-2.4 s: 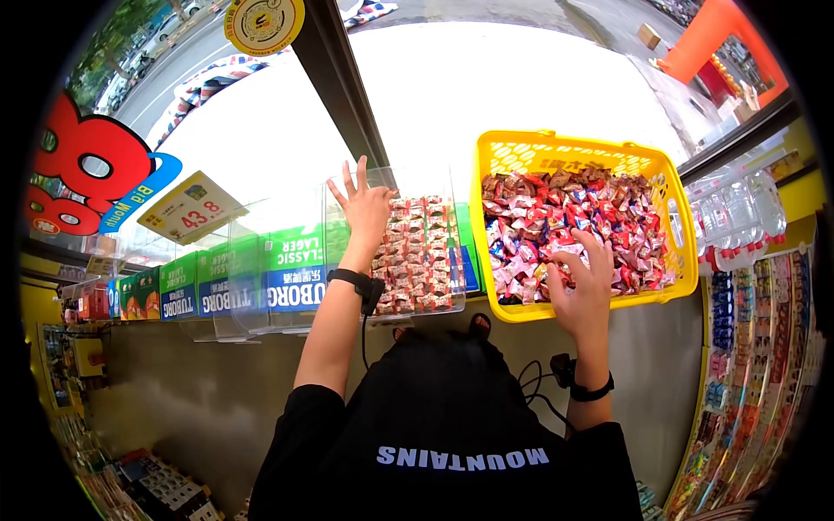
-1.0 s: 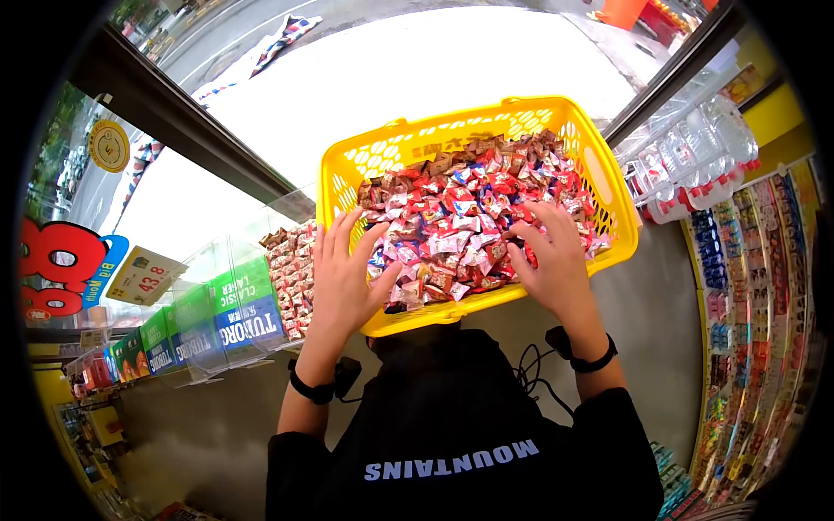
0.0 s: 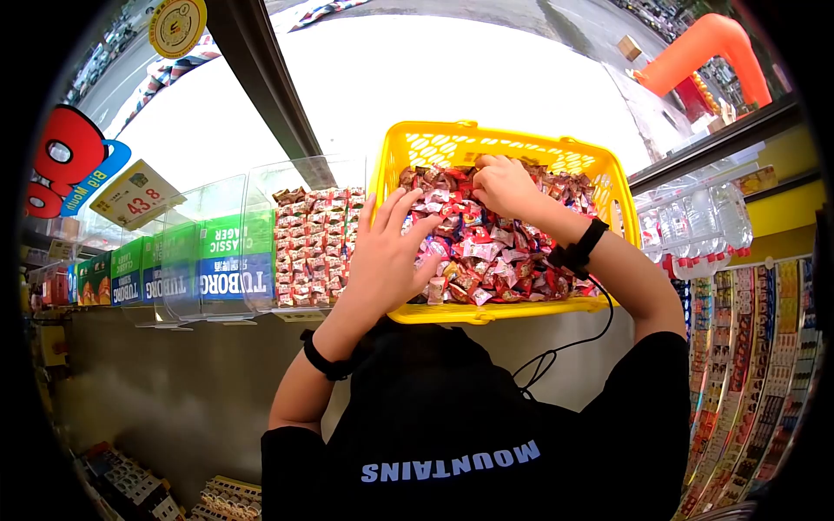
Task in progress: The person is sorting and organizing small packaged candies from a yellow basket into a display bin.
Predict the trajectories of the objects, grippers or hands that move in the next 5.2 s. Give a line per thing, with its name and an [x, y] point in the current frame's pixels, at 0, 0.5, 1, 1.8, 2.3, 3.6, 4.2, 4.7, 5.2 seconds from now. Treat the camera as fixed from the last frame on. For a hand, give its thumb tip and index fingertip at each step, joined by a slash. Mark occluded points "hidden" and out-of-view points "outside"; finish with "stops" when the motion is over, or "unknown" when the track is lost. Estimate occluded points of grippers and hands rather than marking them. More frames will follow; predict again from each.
small brown wrapped candy: hidden hidden hidden hidden [452, 260] [408, 273] [320, 198] hidden hidden
left hand: [436, 253]/[437, 220] [436, 253]/[437, 221] [437, 257]/[439, 224] [438, 257]/[441, 228] [441, 261]/[453, 240] [390, 280]/[385, 273] [314, 203]/[313, 202] [321, 192]/[317, 186] [305, 237]/[306, 218]
right hand: [472, 194]/[481, 191] [476, 203]/[470, 179] [444, 224]/[437, 189] [454, 226]/[448, 201] [469, 303]/[455, 273] [458, 288]/[465, 279] [472, 276]/[468, 267] stops

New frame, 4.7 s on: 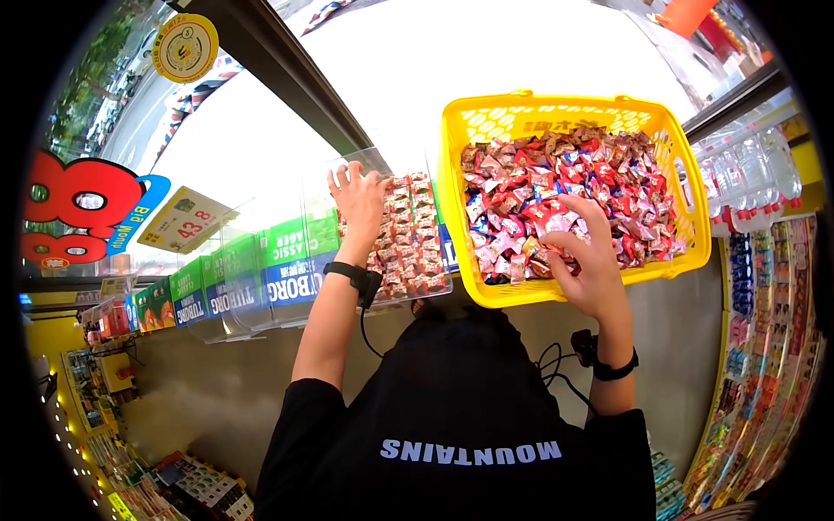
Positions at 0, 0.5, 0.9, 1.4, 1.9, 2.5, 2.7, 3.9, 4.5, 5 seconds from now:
small brown wrapped candy: hidden hidden hidden hidden hidden hidden hidden hidden [365, 292] [345, 256]
left hand: [380, 183]/[375, 177] [371, 230]/[369, 211] [377, 222]/[370, 198] [385, 217]/[372, 190] [372, 218]/[356, 188] [373, 219]/[361, 188] [371, 224]/[358, 189] [339, 239]/[323, 216] [367, 296]/[361, 271] [343, 259]/[343, 253]
right hand: [554, 252]/[550, 239] [554, 253]/[550, 240] [555, 253]/[552, 241] [557, 252]/[553, 239] [558, 252]/[555, 238] [555, 255]/[553, 238] [551, 260]/[554, 242] [520, 182]/[500, 161] [397, 327]/[365, 304] [359, 269]/[348, 255]

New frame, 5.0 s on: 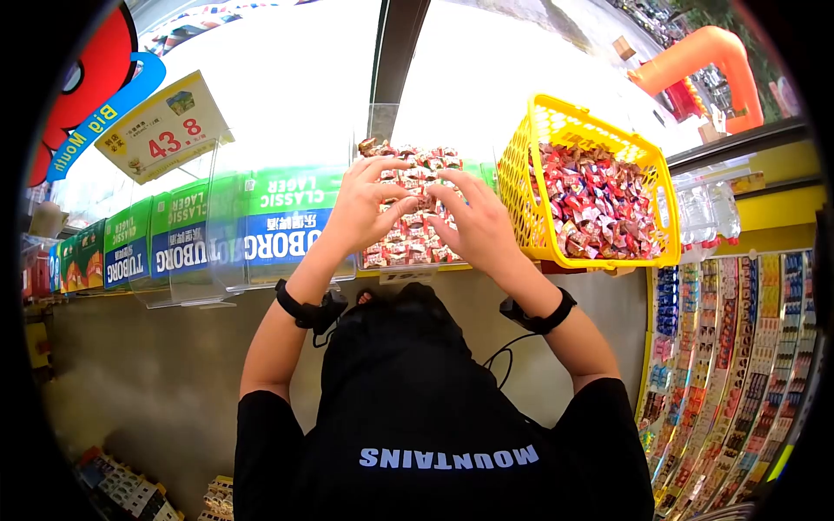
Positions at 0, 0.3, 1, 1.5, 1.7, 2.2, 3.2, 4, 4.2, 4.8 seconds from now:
small brown wrapped candy: [418, 199] [409, 172] hidden hidden hidden hidden hidden hidden hidden hidden
small brown wrapped candy: hidden hidden hidden hidden hidden hidden [568, 121] [543, 183] [473, 149] [460, 149]
left hand: [411, 203]/[408, 197] [402, 175]/[397, 171] [390, 174]/[393, 151] [390, 178]/[391, 152] [388, 175]/[389, 152] [383, 178]/[384, 157] [390, 173]/[392, 155] [530, 190]/[544, 173] [468, 158]/[472, 144] [455, 147]/[456, 142]
right hand: [437, 215]/[434, 195] [418, 183]/[417, 169] [442, 144]/[438, 139] [467, 216]/[470, 197] [535, 235]/[539, 214] [588, 177]/[581, 161] [586, 146]/[574, 134] [577, 245]/[567, 198] [573, 242]/[570, 206] [572, 241]/[569, 214]

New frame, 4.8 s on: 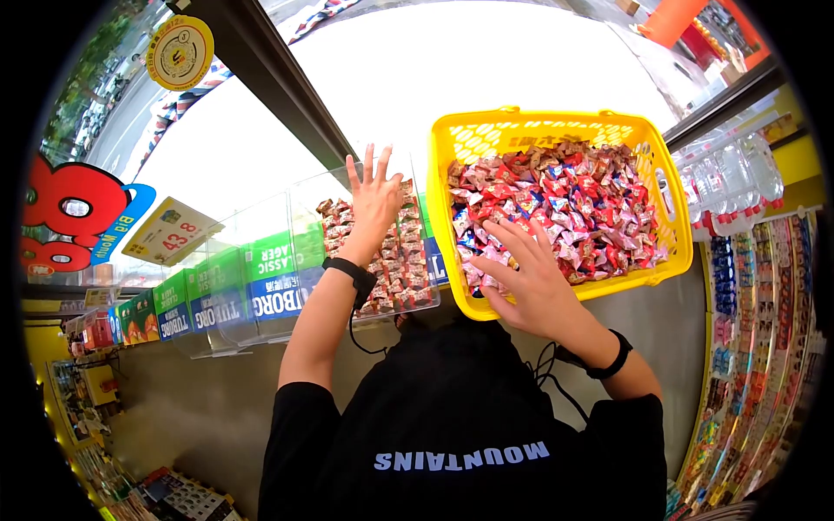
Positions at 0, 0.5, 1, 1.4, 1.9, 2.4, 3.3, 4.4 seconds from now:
small brown wrapped candy: hidden hidden hidden hidden hidden [502, 224] [455, 288] hidden
left hand: [398, 190]/[398, 184] [383, 216]/[384, 186] [364, 269]/[359, 247] [364, 279]/[359, 266] [359, 279]/[358, 270] [358, 280]/[357, 271] [453, 296]/[451, 278] [342, 227]/[338, 209]
right hand: [490, 288]/[476, 261] [544, 244]/[531, 215] [504, 223]/[495, 203] [496, 233]/[490, 220] [506, 223]/[505, 216] [507, 225]/[509, 223] [470, 290]/[475, 285] [551, 270]/[551, 259]

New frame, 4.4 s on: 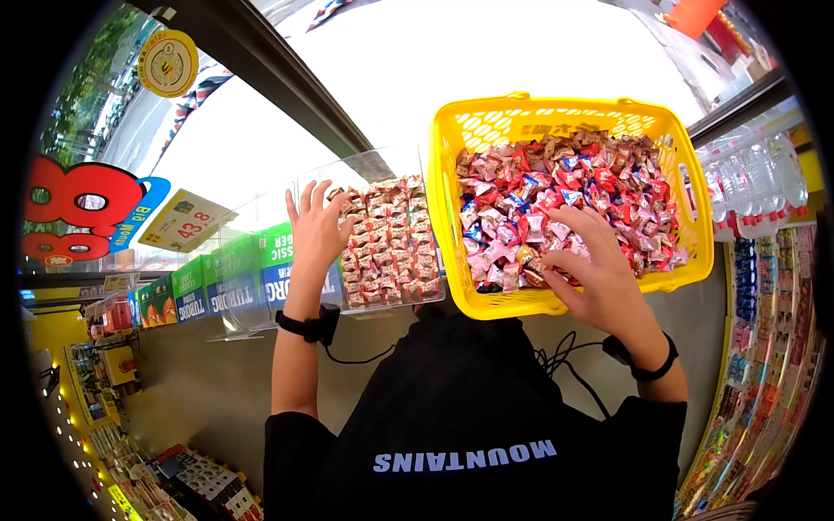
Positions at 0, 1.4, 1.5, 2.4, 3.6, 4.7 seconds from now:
small brown wrapped candy: hidden hidden hidden hidden [631, 218] [470, 345]
left hand: [349, 217]/[344, 199] [501, 232]/[511, 208] [500, 233]/[511, 208] [676, 226]/[685, 204] [630, 231]/[625, 215] [465, 351]/[472, 330]
right hand: [555, 271]/[555, 260] [693, 230]/[702, 208] [696, 233]/[705, 213] [698, 227]/[705, 203] [697, 229]/[705, 213] [484, 352]/[487, 342]

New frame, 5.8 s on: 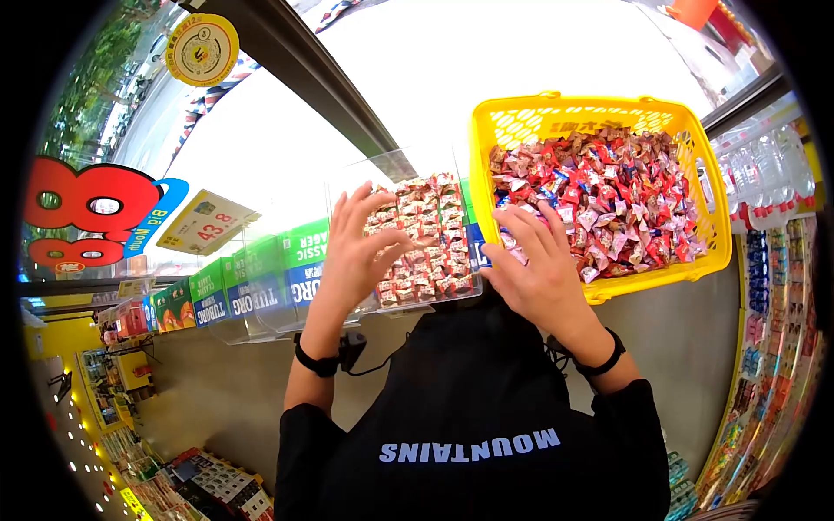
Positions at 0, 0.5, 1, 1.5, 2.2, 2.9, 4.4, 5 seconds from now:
small brown wrapped candy: [418, 242] [387, 211] [393, 197] hidden hidden hidden hidden hidden
small brown wrapped candy: hidden hidden hidden hidden hidden [631, 146] [390, 246] [420, 213]
left hand: [406, 249]/[399, 243] [384, 218]/[377, 217] [390, 206]/[383, 201] [382, 194]/[378, 195] [371, 227]/[369, 210] [360, 233]/[358, 216] [384, 258]/[376, 238] [403, 215]/[400, 208]
right hand: [492, 268]/[494, 250] [500, 252]/[505, 236] [500, 251]/[505, 231] [504, 252]/[509, 233] [633, 201]/[643, 183] [637, 155]/[646, 155] [406, 245]/[407, 235] [438, 226]/[437, 206]

